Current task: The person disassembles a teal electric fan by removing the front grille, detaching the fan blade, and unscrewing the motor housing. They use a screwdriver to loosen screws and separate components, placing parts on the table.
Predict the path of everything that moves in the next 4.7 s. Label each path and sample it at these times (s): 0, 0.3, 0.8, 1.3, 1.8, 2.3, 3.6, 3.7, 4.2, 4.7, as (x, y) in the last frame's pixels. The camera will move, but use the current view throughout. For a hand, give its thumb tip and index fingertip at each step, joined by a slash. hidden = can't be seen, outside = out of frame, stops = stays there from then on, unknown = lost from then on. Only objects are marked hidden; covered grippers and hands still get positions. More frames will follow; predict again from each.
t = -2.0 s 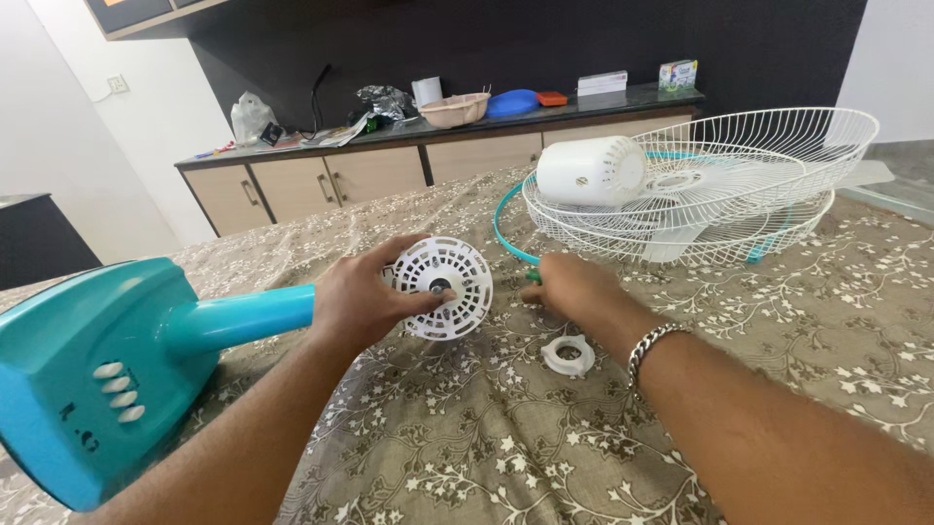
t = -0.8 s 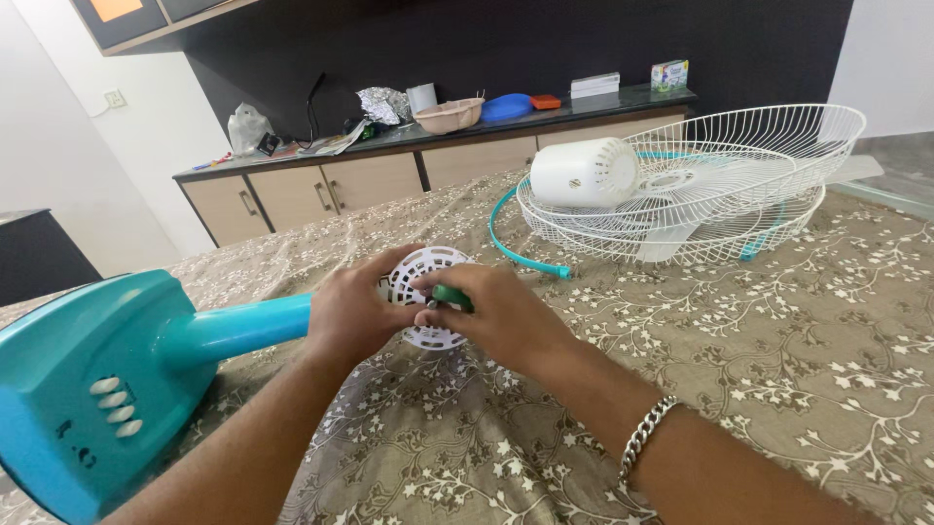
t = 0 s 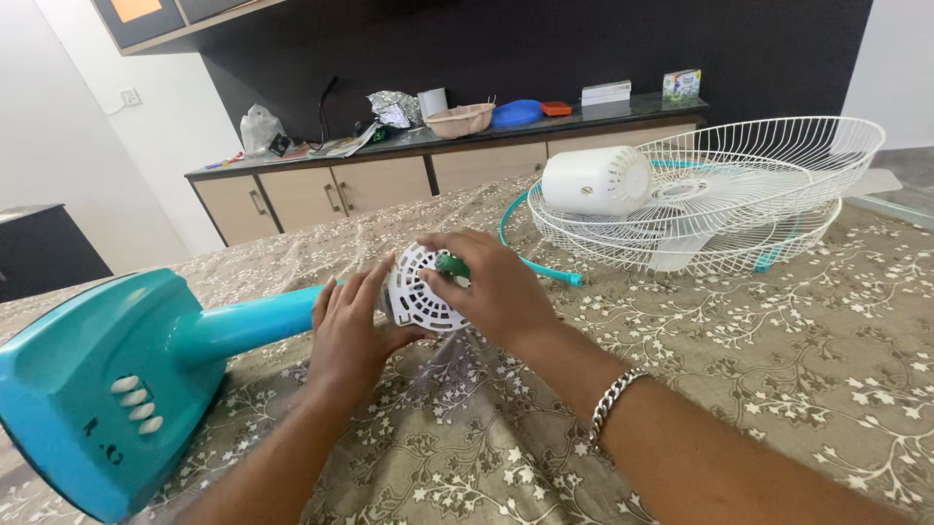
green-handled screwdriver: (451, 267) (450, 266) (453, 255) (534, 238) (516, 349) stops
right hand: (424, 279)/(424, 241) (427, 278)/(432, 263) (412, 291)/(417, 238) (513, 243)/(530, 254) (529, 284)/(536, 254) (437, 247)/(437, 239) (418, 295)/(413, 284) (419, 297)/(423, 285) (422, 298)/(433, 293) (423, 300)/(435, 293)

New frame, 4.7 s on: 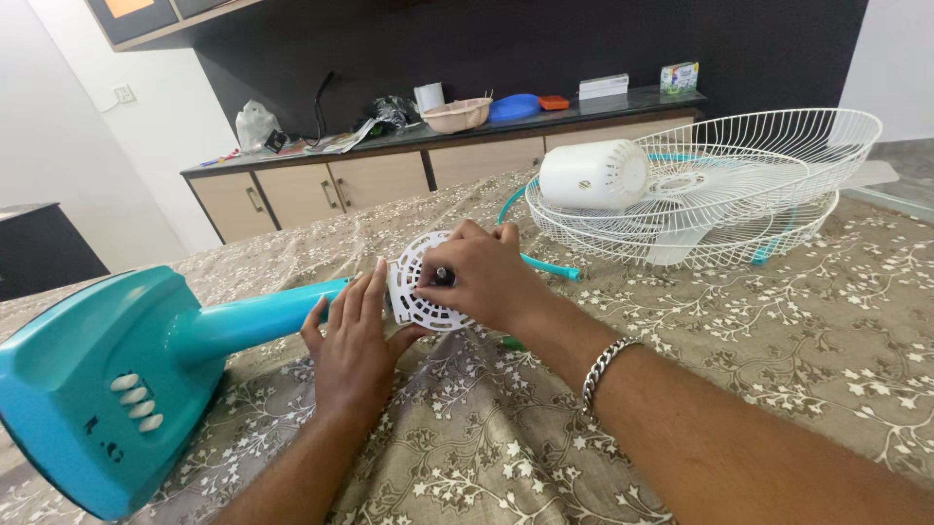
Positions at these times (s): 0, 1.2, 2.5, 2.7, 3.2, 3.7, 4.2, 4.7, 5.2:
right hand: (418, 297)/(431, 290) (422, 305)/(424, 294) (420, 301)/(425, 288) (422, 305)/(426, 298) (431, 311)/(432, 301) (421, 302)/(427, 285) (426, 305)/(432, 291) stops

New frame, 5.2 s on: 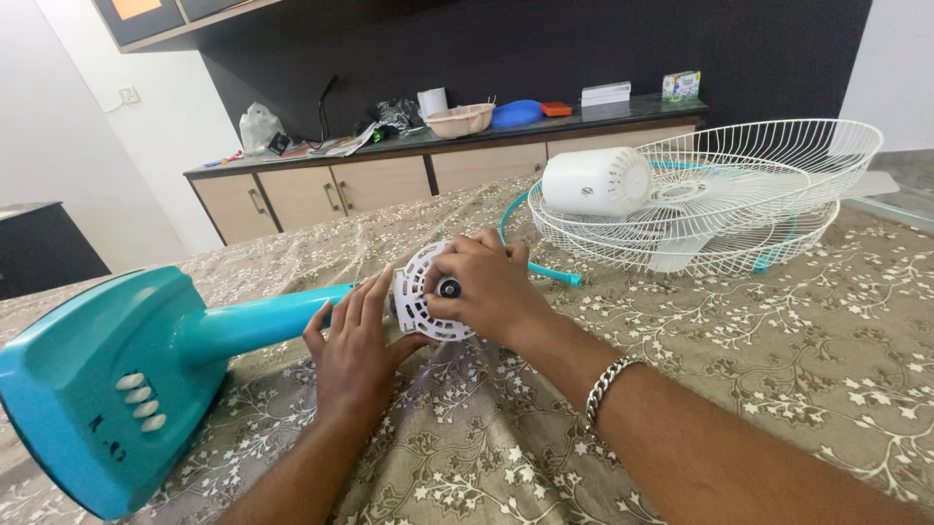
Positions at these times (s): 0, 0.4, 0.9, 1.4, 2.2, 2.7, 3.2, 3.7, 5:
green-handled screwdriver: (518, 352) (518, 352) (518, 352) (518, 352) (518, 352) (514, 337) (491, 214) (452, 283) (446, 305)
right hand: (430, 314)/(434, 295) (433, 312)/(441, 295) (428, 310)/(439, 293) (426, 308)/(433, 290) (452, 281)/(474, 268) (530, 346)/(527, 334) (474, 228)/(471, 217) (427, 298)/(431, 271) (420, 320)/(439, 292)

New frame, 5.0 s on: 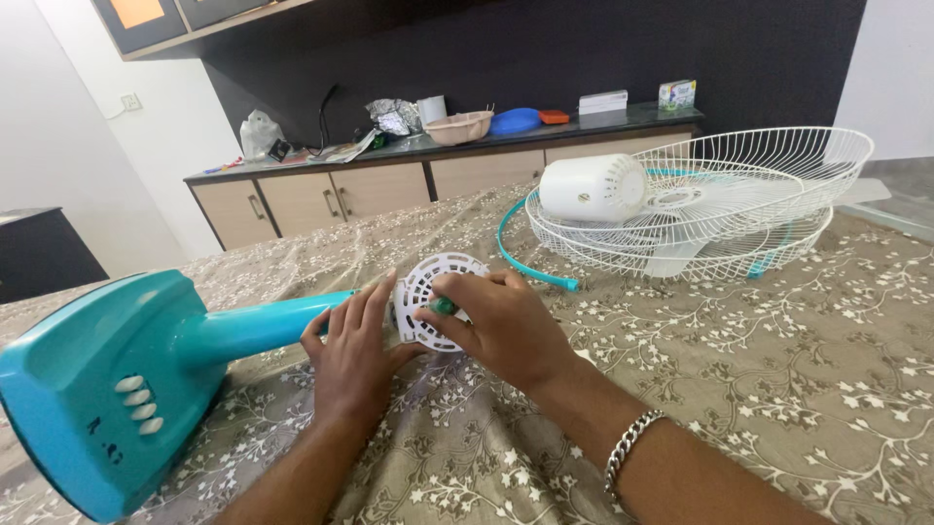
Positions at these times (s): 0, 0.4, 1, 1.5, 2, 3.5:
right hand: (419, 322)/(437, 294) (414, 322)/(403, 288) (422, 298)/(394, 256) (404, 319)/(374, 280) (413, 316)/(376, 272) (423, 326)/(389, 291)

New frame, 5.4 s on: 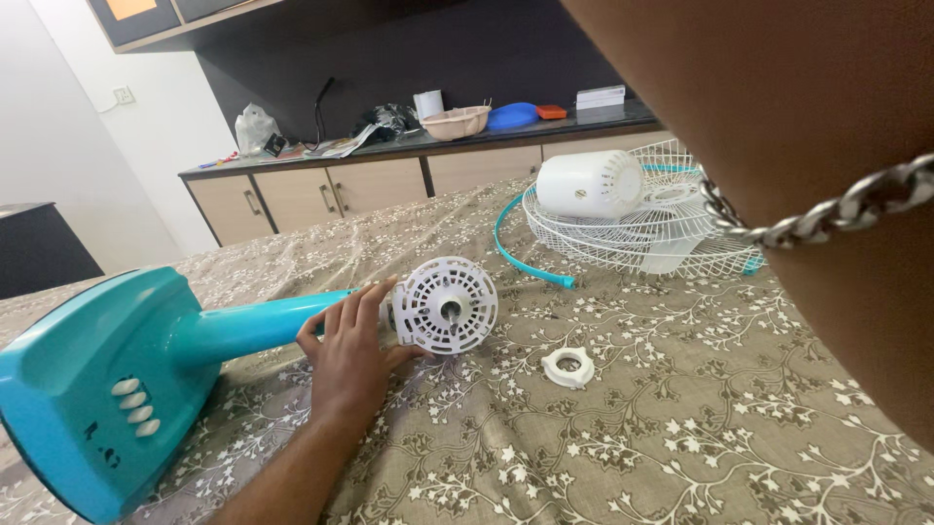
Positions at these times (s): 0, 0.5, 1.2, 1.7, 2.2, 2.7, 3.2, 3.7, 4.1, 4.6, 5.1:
teal fan body with motor: (215, 334) (217, 337) (214, 343) (213, 337) (252, 281) (307, 251) (198, 265) (182, 287) (179, 273) (169, 240) (129, 237)
green-handled screwdriver: hidden hidden (494, 194) (509, 288) (469, 338) (387, 380) (446, 309) (458, 329) (481, 332) (516, 258) (469, 300)
left hand: (429, 359)/(386, 277) (432, 367)/(392, 286) (386, 325)/(356, 317) (317, 296)/(327, 319) (320, 285)/(325, 293) (330, 258)/(353, 274) (278, 241)/(301, 250) (277, 254)/(303, 274) (283, 263)/(303, 271) (276, 259)/(306, 254) (236, 267)/(248, 251)

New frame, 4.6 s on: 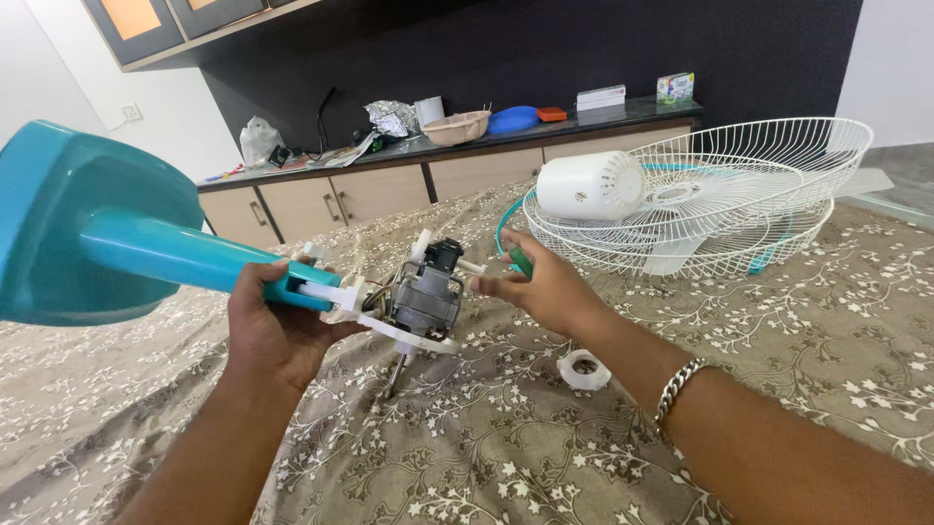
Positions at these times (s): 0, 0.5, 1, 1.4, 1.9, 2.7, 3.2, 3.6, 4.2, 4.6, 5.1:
teal fan body with motor: (172, 251) (132, 248) (138, 261) (138, 251) (177, 312) (196, 377) (188, 396) (190, 394) (184, 388) (185, 388) (192, 383)
green-handled screwdriver: (521, 262) (473, 306) (457, 311) (461, 306) (472, 321) (552, 273) hidden hidden hidden hidden hidden
left hand: (279, 268)/(309, 262) (239, 276)/(252, 260) (228, 290)/(235, 252) (251, 282)/(236, 235) (289, 310)/(273, 279) (328, 344)/(339, 354) (420, 385)/(391, 375) (454, 389)/(412, 334) (443, 359)/(408, 316) (429, 313)/(394, 298) (427, 323)/(395, 306)
right hand: (474, 290)/(506, 232) (435, 333)/(462, 270) (433, 344)/(427, 310) (442, 339)/(421, 303) (465, 337)/(437, 311) (542, 289)/(531, 270) (549, 319)/(551, 308) (552, 324)/(554, 318) (500, 305)/(489, 296) (522, 312)/(521, 311) (544, 319)/(538, 317)

